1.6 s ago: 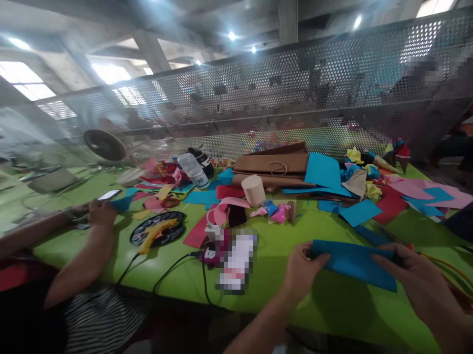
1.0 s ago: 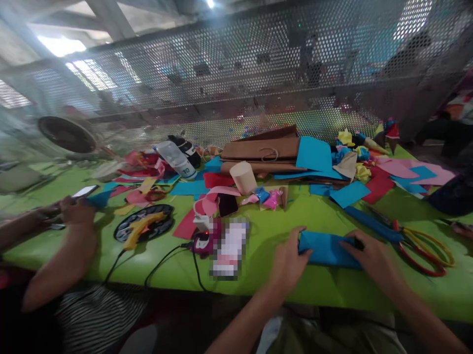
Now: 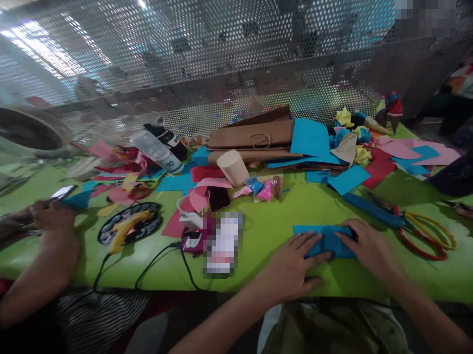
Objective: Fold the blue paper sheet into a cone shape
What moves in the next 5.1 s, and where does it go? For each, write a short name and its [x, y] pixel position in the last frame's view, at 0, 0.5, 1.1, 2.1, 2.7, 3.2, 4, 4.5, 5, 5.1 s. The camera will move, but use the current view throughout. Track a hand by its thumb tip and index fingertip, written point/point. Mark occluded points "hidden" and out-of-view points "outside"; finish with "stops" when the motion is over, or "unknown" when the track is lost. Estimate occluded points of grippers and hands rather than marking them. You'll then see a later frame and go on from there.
blue paper sheet: [327, 241] [326, 240] [324, 240] [340, 247] [338, 245] [339, 243] [332, 253] [326, 257] [325, 247] [325, 247]
left hand: [324, 285]/[331, 254] [326, 299]/[328, 251] [303, 289]/[313, 253] [332, 257]/[338, 226] [331, 253]/[345, 233] [329, 250]/[350, 243] [298, 256]/[318, 255] [301, 283]/[315, 268] [299, 250]/[296, 246] [298, 250]/[295, 241]
right hand: [338, 230]/[342, 230] [319, 289]/[317, 255] [351, 291]/[346, 257] [355, 264]/[352, 235] [358, 250]/[354, 247] [356, 248]/[369, 258] [379, 263]/[346, 252] [365, 269]/[347, 269] [352, 253]/[353, 240] [352, 255]/[349, 238]

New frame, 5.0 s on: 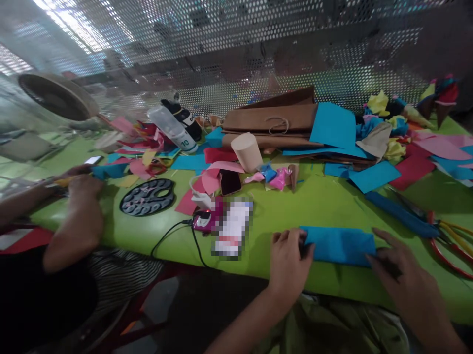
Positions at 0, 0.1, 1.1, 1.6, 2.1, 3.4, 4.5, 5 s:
blue paper sheet: [338, 246] [339, 245] [331, 246] [331, 243] [332, 244] [331, 244] [328, 246] [327, 247]
left hand: [309, 245]/[306, 240] [308, 244]/[307, 234] [304, 242]/[306, 238] [305, 241]/[306, 237] [304, 241]/[306, 238] [331, 292]/[339, 259] [301, 290]/[308, 260] [299, 288]/[306, 259]
right hand: [370, 256]/[372, 243] [370, 258]/[367, 240] [369, 261]/[353, 241] [367, 257]/[351, 236] [366, 255]/[352, 235] [363, 253]/[355, 234] [353, 292]/[346, 264] [380, 295]/[367, 270]

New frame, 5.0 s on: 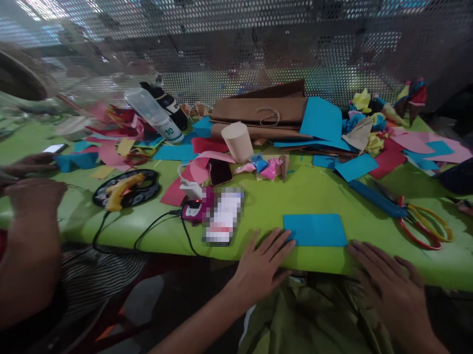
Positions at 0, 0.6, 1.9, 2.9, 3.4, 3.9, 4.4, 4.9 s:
blue paper sheet: [315, 230] [306, 229] [322, 165] [333, 166] [340, 179] [334, 181] [336, 182] [334, 178]
left hand: [289, 268]/[296, 242] [273, 269]/[281, 247] [320, 156]/[298, 144] [310, 160]/[307, 162] [325, 181]/[323, 177] [309, 172]/[313, 165] [308, 157]/[313, 152] [322, 171]/[320, 176]
right hand: [359, 268]/[349, 247] [330, 234]/[325, 211] [331, 175]/[329, 166] [354, 159]/[351, 157] [359, 161]/[357, 152] [362, 165]/[359, 160] [367, 169]/[362, 169] [370, 154]/[355, 149]

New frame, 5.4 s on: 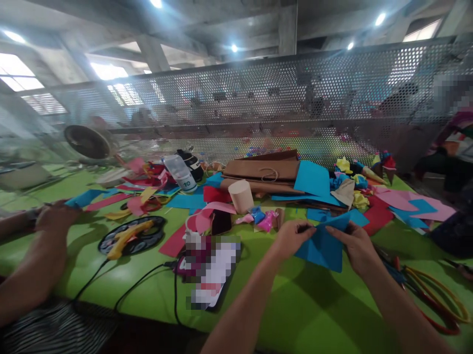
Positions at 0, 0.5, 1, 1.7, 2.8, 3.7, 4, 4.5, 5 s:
blue paper sheet: [327, 242] [327, 247] [337, 235] [334, 229] [332, 228] [332, 233] [331, 234] [329, 231] [333, 223]
left hand: [316, 229]/[316, 236] [318, 234]/[316, 242] [309, 228]/[307, 238] [313, 227]/[313, 229] [311, 226]/[311, 225] [313, 225]/[316, 227] [310, 226]/[311, 229] [308, 224]/[312, 221] [311, 229]/[315, 215]
right hand: [327, 226]/[329, 223] [350, 212]/[342, 213] [343, 216]/[345, 215] [342, 215]/[345, 209] [323, 229]/[323, 227] [323, 228]/[323, 227] [321, 228]/[320, 226] [319, 230]/[319, 226] [320, 227]/[326, 233]

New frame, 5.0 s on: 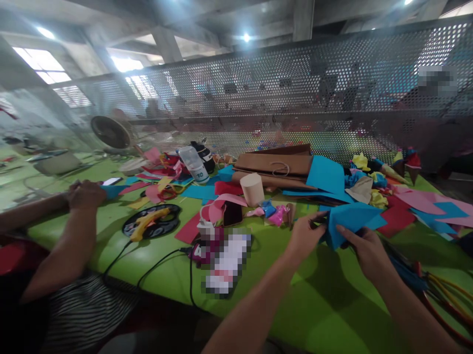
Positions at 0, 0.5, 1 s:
blue paper sheet: [350, 221] [345, 223] [341, 226]
left hand: [325, 226]/[329, 212] [333, 226]/[327, 221] [320, 226]/[324, 221]

